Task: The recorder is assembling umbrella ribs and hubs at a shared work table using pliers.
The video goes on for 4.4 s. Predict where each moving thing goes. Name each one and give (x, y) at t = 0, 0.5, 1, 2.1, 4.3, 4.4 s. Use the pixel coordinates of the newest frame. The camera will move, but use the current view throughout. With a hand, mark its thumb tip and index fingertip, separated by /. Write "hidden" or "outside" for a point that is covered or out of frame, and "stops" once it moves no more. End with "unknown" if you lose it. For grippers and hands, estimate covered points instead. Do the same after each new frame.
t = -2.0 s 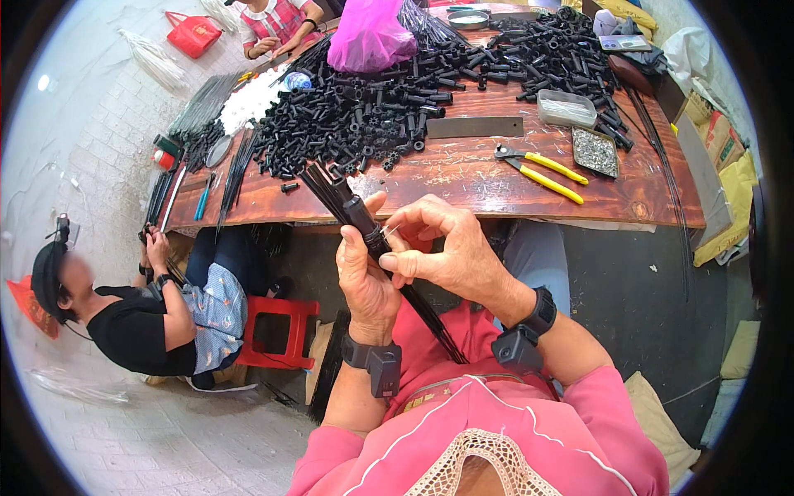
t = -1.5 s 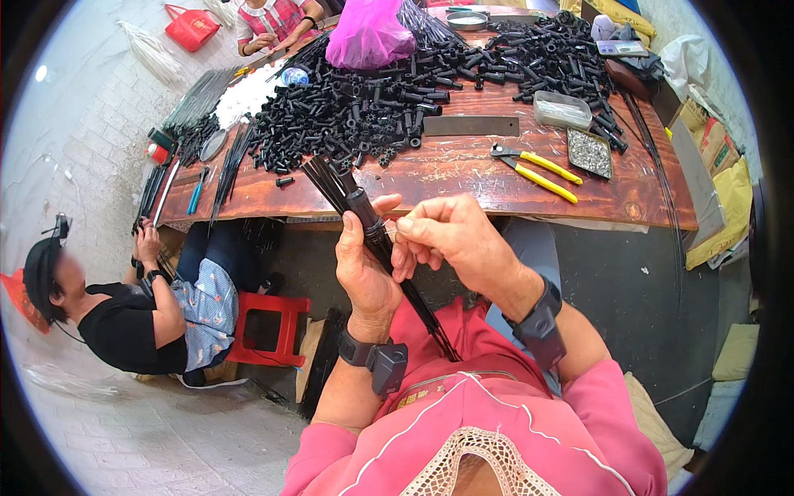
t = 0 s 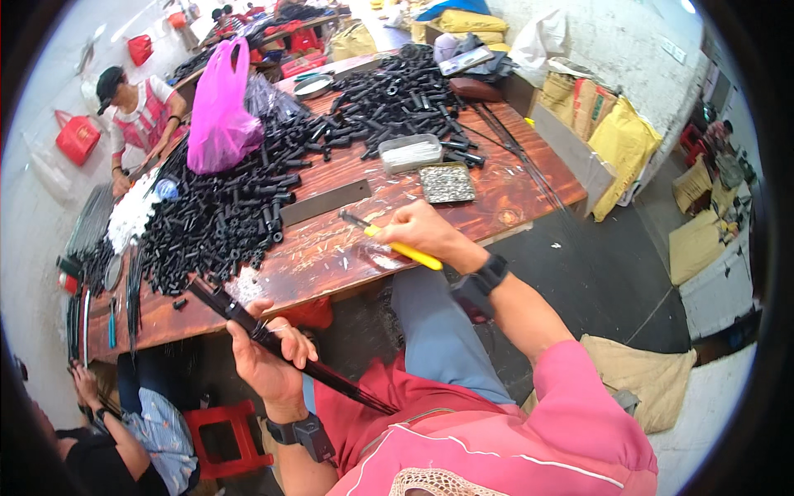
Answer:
black umbrella rib bundle with hub: (288, 350) (289, 337) (294, 340) (314, 336) (296, 342) (296, 342)
yellow-handled pliers: (387, 238) (319, 321) (323, 311) (364, 348) (330, 313) (329, 312)
left hand: (224, 324)/(267, 298) (227, 316)/(297, 291) (240, 327)/(299, 287) (357, 345)/(339, 312) (239, 339)/(298, 282) (242, 341)/(296, 283)
right hand: (383, 243)/(395, 239) (354, 325)/(329, 289) (358, 313)/(342, 292) (403, 374)/(411, 370) (380, 306)/(357, 282) (379, 304)/(353, 279)

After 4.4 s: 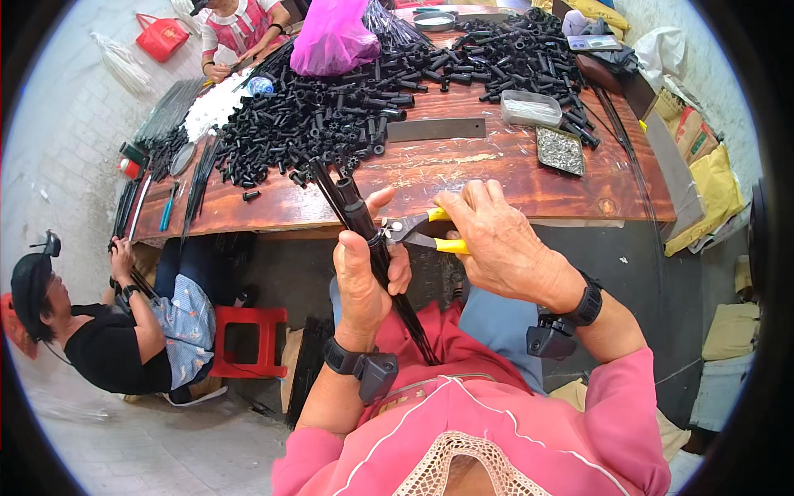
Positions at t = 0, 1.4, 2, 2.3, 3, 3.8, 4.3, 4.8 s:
black umbrella rib bundle with hub: (377, 255) (370, 252) (375, 256) (385, 265) (388, 268) (400, 268) (387, 262) (383, 256)
yellow-handled pliers: (434, 231) (428, 243) (452, 235) (460, 253) (467, 256) (472, 260) (452, 251) (442, 243)
left hand: (322, 239)/(392, 196) (343, 225)/(394, 210) (348, 265)/(386, 194) (421, 264)/(418, 227) (429, 287)/(420, 224) (442, 279)/(434, 239) (327, 226)/(420, 231) (325, 222)/(412, 217)
right hand: (469, 244)/(453, 209) (456, 255)/(457, 221) (479, 260)/(462, 233) (495, 293)/(472, 250) (491, 286)/(477, 232) (517, 269)/(521, 238) (485, 281)/(464, 229) (469, 256)/(461, 200)

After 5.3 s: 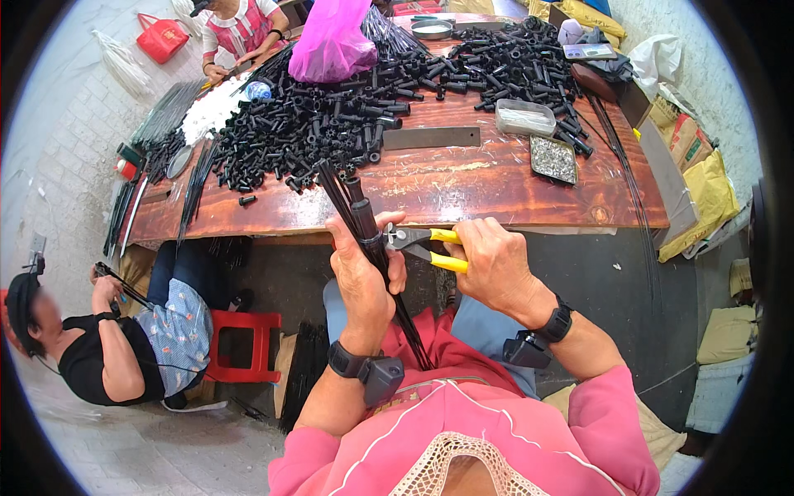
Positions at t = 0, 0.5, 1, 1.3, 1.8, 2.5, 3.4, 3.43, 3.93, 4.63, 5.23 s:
yellow-handled pliers: (433, 246) (559, 142) (531, 137) (548, 124) (531, 149) (431, 190) (447, 222) (450, 219) (448, 218) (449, 216) (444, 228)
left hand: (325, 222)/(398, 217) (317, 220)/(391, 209) (329, 214)/(395, 214) (331, 214)/(398, 216) (317, 227)/(402, 211) (409, 251)/(406, 215) (333, 230)/(395, 216) (331, 230)/(397, 217) (328, 224)/(398, 212) (328, 225)/(399, 214) (336, 231)/(381, 209)
right hand: (454, 249)/(465, 242) (565, 166)/(566, 160) (550, 154)/(553, 150) (556, 149)/(553, 145) (497, 194)/(490, 173) (423, 251)/(410, 231) (405, 242)/(403, 229) (406, 241)/(405, 228) (405, 239)/(403, 225) (406, 242)/(402, 227) (404, 253)/(405, 228)

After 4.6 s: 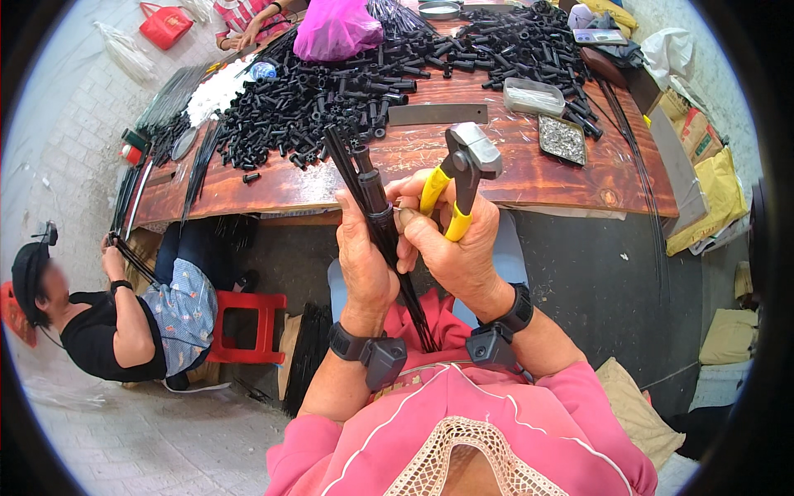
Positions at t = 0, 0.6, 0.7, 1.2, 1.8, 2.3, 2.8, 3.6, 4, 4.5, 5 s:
black umbrella rib bundle with hub: (387, 242) (389, 244) (386, 244) (364, 247) (365, 243) (365, 243) (364, 240) (367, 245) (369, 242) (356, 248) (347, 260)
yellow-handled pliers: (453, 188) (448, 202) (453, 190) (448, 228) (428, 220) (427, 220) (416, 213) (430, 220) (434, 218) (416, 199) (496, 161)
left hand: (328, 197)/(402, 187) (336, 203)/(383, 182) (331, 204)/(396, 191) (302, 207)/(395, 192) (309, 202)/(396, 193) (309, 206)/(399, 198) (304, 200)/(390, 188) (310, 200)/(399, 190) (312, 200)/(407, 195) (296, 196)/(379, 177) (346, 210)/(348, 182)
right hand: (409, 215)/(404, 199) (406, 226)/(407, 201) (406, 223)/(404, 202) (458, 242)/(465, 223) (471, 231)/(454, 186) (480, 227)/(459, 180) (456, 219)/(456, 201) (468, 234)/(462, 205) (476, 222)/(480, 206) (453, 204)/(461, 187) (473, 126)/(464, 135)

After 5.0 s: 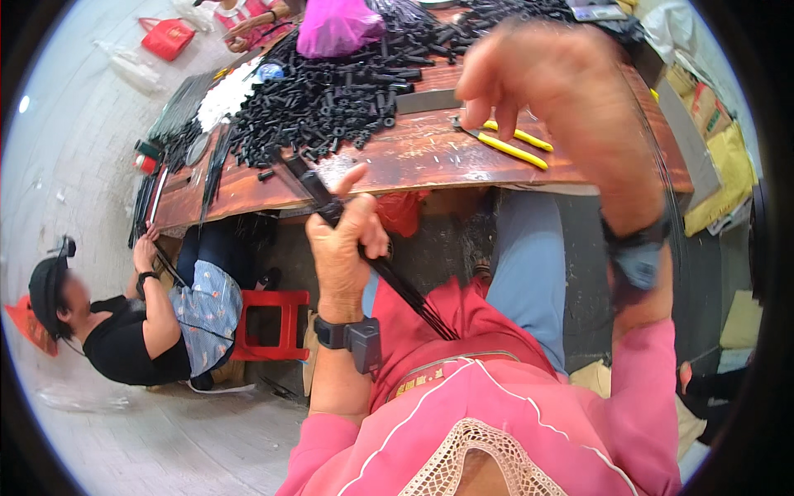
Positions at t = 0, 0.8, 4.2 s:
black umbrella rib bundle with hub: (362, 246) (255, 307) (270, 289)
left hand: (359, 196)/(360, 169) (162, 271)/(172, 243) (129, 271)/(145, 246)
right hand: (476, 100)/(469, 112) (337, 379)/(140, 327) unknown

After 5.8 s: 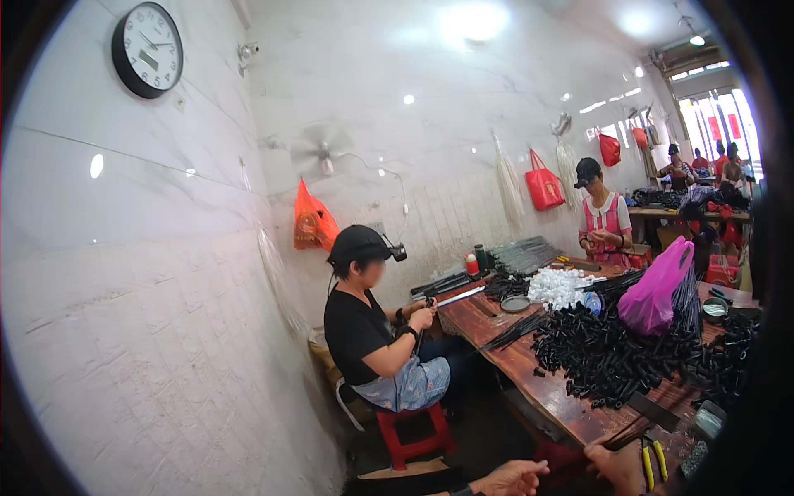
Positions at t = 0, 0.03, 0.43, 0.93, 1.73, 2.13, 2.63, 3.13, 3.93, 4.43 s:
black umbrella rib bundle with hub: (610, 446) (610, 451) (578, 463) outside (587, 438) (588, 439) (591, 437) (584, 438) (572, 434) (566, 438)
left hand: (545, 456)/(548, 469) (543, 455)/(545, 465) (589, 416)/(588, 381) (617, 412)/(612, 372) (607, 404)/(613, 388) (607, 412)/(618, 395) (601, 411)/(614, 405) (593, 384)/(606, 402) (582, 378)/(589, 378) (579, 380)/(582, 379)
right hand: (588, 451)/(589, 450) (586, 456)/(588, 455) (549, 484)/(553, 486) (530, 486)/(535, 488) (619, 402)/(617, 394) (616, 408)/(613, 399) (623, 409)/(629, 399) (596, 408)/(601, 400) (587, 393)/(594, 400) (580, 393)/(588, 398)

